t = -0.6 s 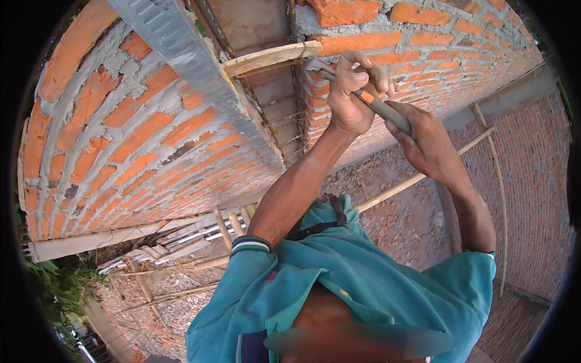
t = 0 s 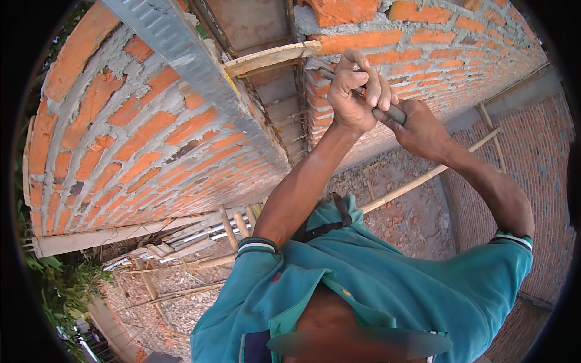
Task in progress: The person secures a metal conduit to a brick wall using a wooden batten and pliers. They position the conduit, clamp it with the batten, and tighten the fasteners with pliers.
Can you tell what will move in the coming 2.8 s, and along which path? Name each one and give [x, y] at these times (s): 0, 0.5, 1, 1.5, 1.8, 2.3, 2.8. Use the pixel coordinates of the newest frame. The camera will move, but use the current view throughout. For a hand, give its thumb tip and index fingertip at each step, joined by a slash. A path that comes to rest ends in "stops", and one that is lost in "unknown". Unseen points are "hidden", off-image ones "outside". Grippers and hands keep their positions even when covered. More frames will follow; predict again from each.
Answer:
pliers with grey and orange handles: [362, 93] [341, 129] [299, 165] hidden [77, 36] hidden hidden
thin piece of tie wire: hidden hidden hidden [327, 118] [315, 140] [307, 140] [222, 188]
left hand: [358, 75]/[362, 65] [353, 104]/[352, 105] [309, 158]/[317, 129] unknown
right hand: [377, 115]/[390, 122] [344, 159]/[354, 157] [323, 183]/[323, 161] [336, 143]/[325, 140] [334, 159]/[323, 162] [324, 158]/[316, 165] [285, 195]/[282, 193]

